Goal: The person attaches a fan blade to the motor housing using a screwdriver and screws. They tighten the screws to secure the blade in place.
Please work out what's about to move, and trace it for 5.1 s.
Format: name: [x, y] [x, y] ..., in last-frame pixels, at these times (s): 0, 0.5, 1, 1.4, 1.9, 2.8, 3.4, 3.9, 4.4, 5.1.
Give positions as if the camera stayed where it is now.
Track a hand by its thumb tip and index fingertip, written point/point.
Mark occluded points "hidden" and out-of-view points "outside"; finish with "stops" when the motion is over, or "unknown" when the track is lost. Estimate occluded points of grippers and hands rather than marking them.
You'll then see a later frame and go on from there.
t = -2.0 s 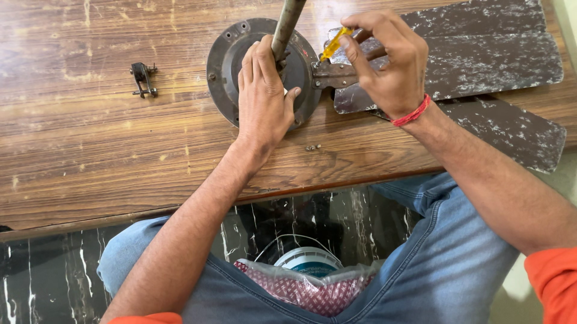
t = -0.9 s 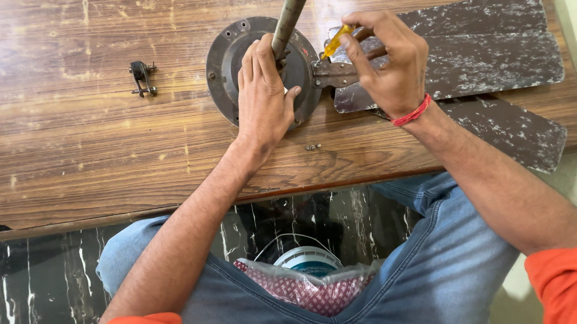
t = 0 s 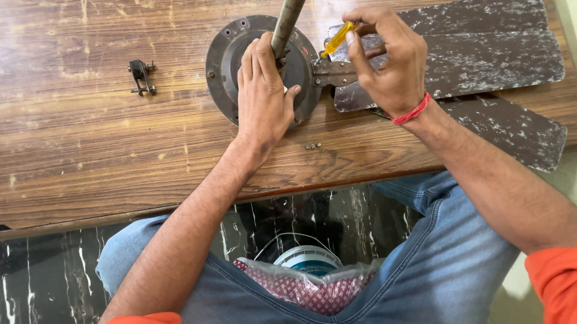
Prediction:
yellow screwdriver: [337, 39] [336, 40] [338, 38] [341, 40] [338, 68] [333, 105] [332, 132] [331, 134] [344, 88] [337, 58]
small metal screw: [316, 61] [316, 61] [316, 61] [319, 63] [319, 66] [322, 113] [324, 142] stops
right hand: [353, 32]/[349, 22] [347, 33]/[346, 19] [355, 31]/[348, 18] [355, 31]/[348, 18] [353, 36]/[338, 37] [329, 115]/[323, 109] [329, 143]/[327, 132] [333, 144]/[325, 132] [346, 100]/[329, 83] [339, 53]/[337, 41]

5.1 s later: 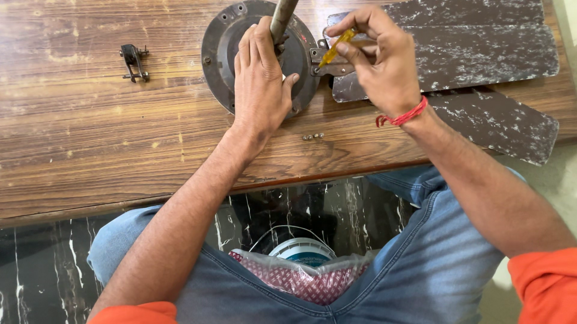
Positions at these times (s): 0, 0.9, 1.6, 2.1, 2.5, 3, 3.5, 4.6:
left hand: [294, 76]/[266, 17] [294, 75]/[267, 17] [292, 76]/[265, 18] [292, 75]/[265, 18] [298, 80]/[266, 18] [303, 90]/[269, 13] stops
right hand: [337, 43]/[336, 30] [340, 49]/[333, 37] [340, 47]/[332, 26] [342, 44]/[332, 34] [340, 46]/[329, 39] [341, 47]/[327, 45] [339, 44]/[337, 25] [331, 55]/[325, 41]

